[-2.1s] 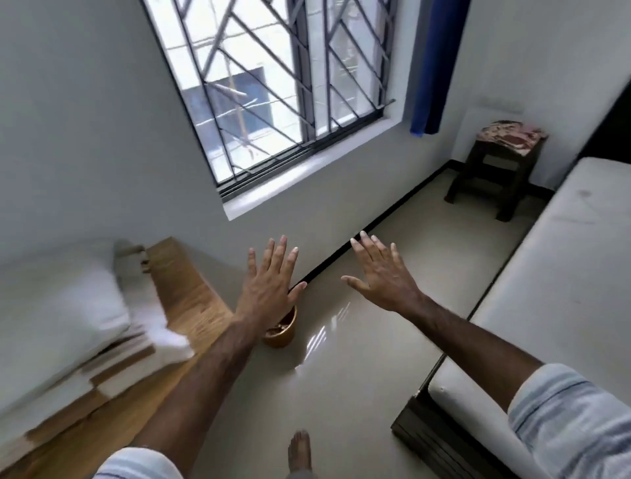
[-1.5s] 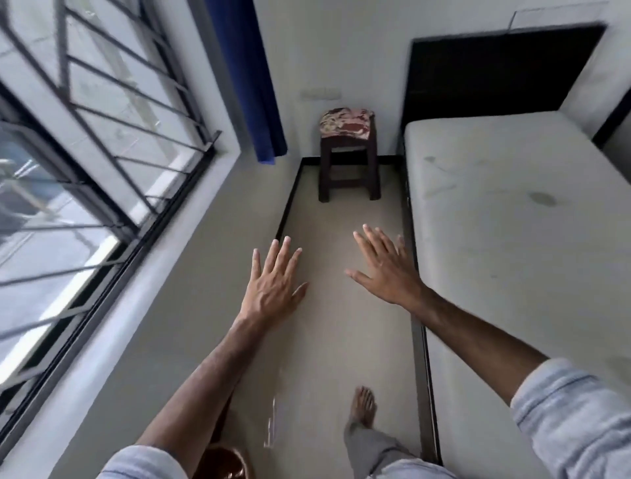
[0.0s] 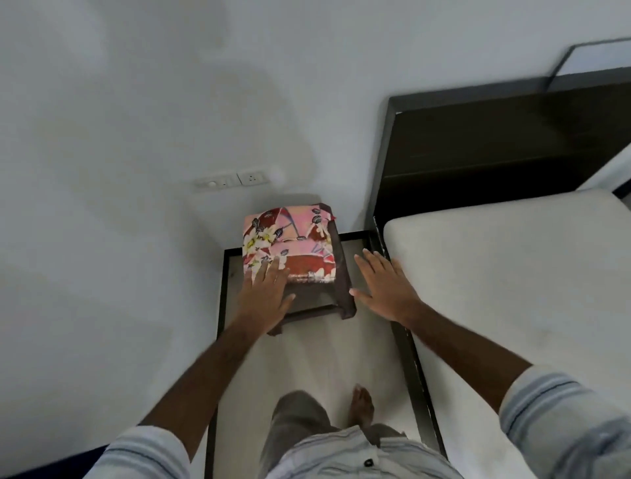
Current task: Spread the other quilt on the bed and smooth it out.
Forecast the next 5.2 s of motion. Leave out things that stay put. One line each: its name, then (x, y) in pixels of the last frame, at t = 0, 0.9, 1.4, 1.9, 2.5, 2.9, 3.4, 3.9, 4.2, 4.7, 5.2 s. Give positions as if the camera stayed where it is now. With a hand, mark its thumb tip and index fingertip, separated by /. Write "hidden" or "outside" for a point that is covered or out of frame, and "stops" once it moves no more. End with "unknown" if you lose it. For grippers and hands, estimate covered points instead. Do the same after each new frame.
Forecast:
pink and red floral quilt: (290, 243) (286, 236) (346, 208) (623, 273) outside outside outside outside outside hidden outside
left hand: (294, 294)/(286, 268) (266, 234)/(266, 234) (370, 168)/(371, 173) outside outside outside outside unknown
right hand: (351, 289)/(359, 253) (294, 256)/(298, 244) (361, 194)/(361, 190) outside outside outside outside unknown

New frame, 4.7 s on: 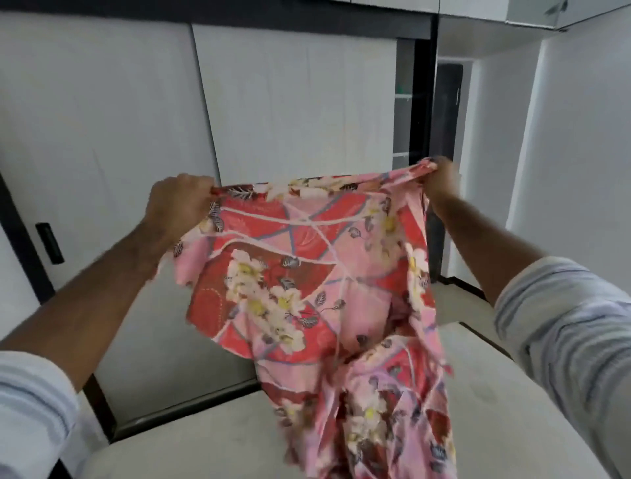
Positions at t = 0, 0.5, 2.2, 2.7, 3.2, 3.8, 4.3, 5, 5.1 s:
pink and red floral quilt: (335, 311) (331, 356) hidden (376, 389) outside outside outside outside outside
left hand: (203, 199)/(200, 198) (172, 243)/(182, 227) unknown
right hand: (426, 174)/(421, 172) (391, 265)/(392, 266) unknown

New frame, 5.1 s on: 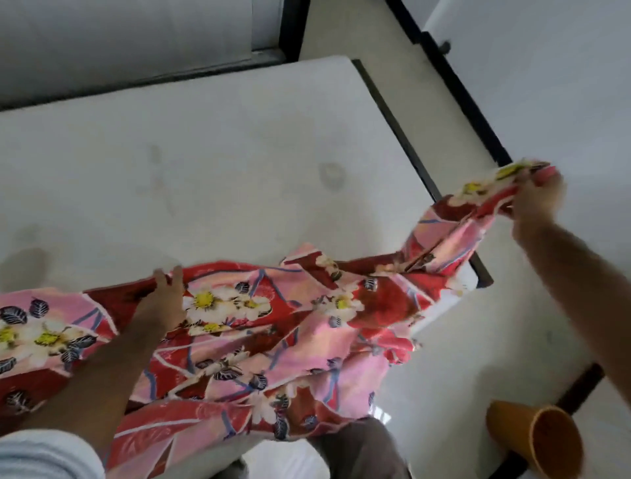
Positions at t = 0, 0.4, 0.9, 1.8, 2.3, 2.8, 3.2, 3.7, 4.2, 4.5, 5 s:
pink and red floral quilt: (242, 341) (274, 330) (270, 325) (242, 226) (218, 218) (230, 180) (286, 169) (292, 158) (201, 184) (213, 186) (236, 225)
left hand: (178, 312)/(173, 267) (273, 278)/(263, 253) (258, 255)/(262, 249) (187, 81)/(193, 62) outside outside outside unknown
right hand: (522, 178)/(516, 170) (397, 251)/(372, 229) (416, 329)/(405, 335) (345, 171)/(335, 155) (390, 209)/(389, 210) (459, 112)/(472, 118) (509, 108)/(520, 119) (460, 20)/(462, 18) (332, 205)/(317, 175) (333, 174)/(319, 145) (355, 239)/(350, 243)

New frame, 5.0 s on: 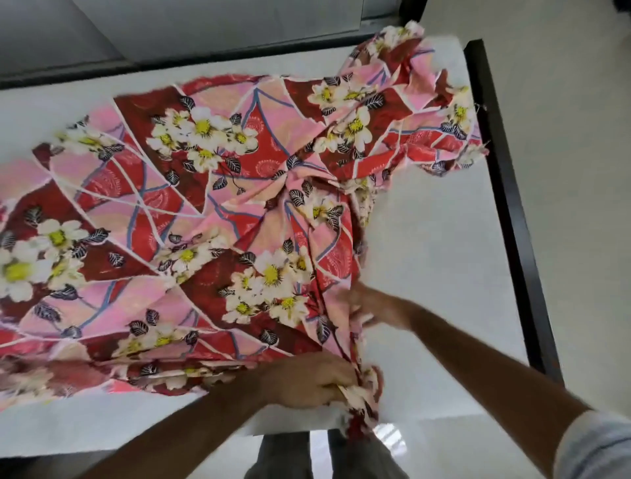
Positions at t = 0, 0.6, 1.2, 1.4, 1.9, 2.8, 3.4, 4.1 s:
pink and red floral quilt: (192, 242) (209, 264) (335, 267) (402, 271) (358, 262) (135, 298) (48, 313) outside
left hand: (349, 391)/(348, 392) (336, 377)/(351, 381) (404, 327)/(403, 299) (450, 344)/(436, 325) (415, 350)/(413, 333) (84, 477)/(85, 464) outside outside
right hand: (335, 295)/(338, 293) (455, 348)/(449, 347) (596, 415)/(578, 392) outside (554, 397)/(567, 368) (172, 414)/(171, 385) (20, 421)/(12, 381) outside

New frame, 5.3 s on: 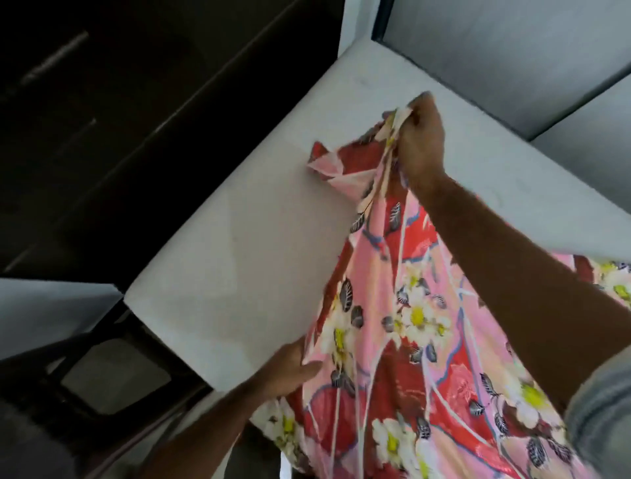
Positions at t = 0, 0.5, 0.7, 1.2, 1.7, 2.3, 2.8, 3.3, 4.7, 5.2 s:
pink and red floral quilt: (434, 356) (410, 240) (387, 205) (401, 223) (382, 241) (336, 228) (366, 247) (337, 264) (373, 202) (369, 190)
left hand: (327, 365)/(327, 342) (210, 155)/(206, 153) (225, 175)/(221, 181) (192, 195)/(199, 203) (232, 267)/(231, 233) (141, 214)/(147, 224) (204, 273)/(196, 258) (155, 262)/(151, 266) unknown
right hand: (402, 122)/(401, 113) outside unknown

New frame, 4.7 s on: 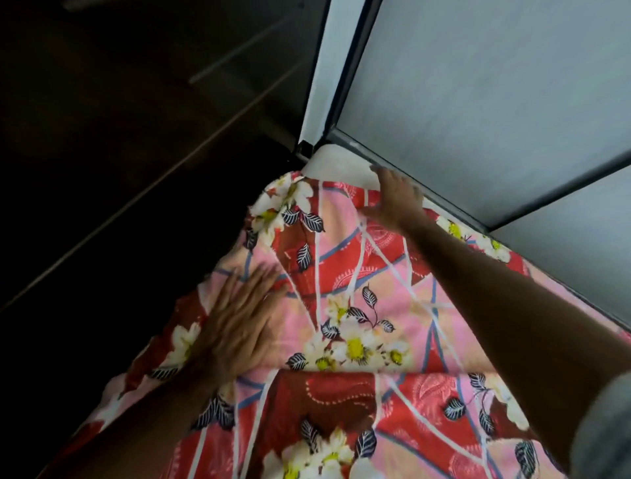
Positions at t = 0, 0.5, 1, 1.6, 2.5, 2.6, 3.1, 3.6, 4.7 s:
pink and red floral quilt: (375, 375) (379, 386) (362, 405) (382, 330) (371, 399) (356, 416) outside outside outside
right hand: (362, 212)/(375, 171) (371, 357)/(349, 354) (327, 294)/(332, 267) (372, 36)/(381, 31) (264, 459)/(264, 419) outside outside (173, 451)/(172, 441) (140, 414)/(117, 439)

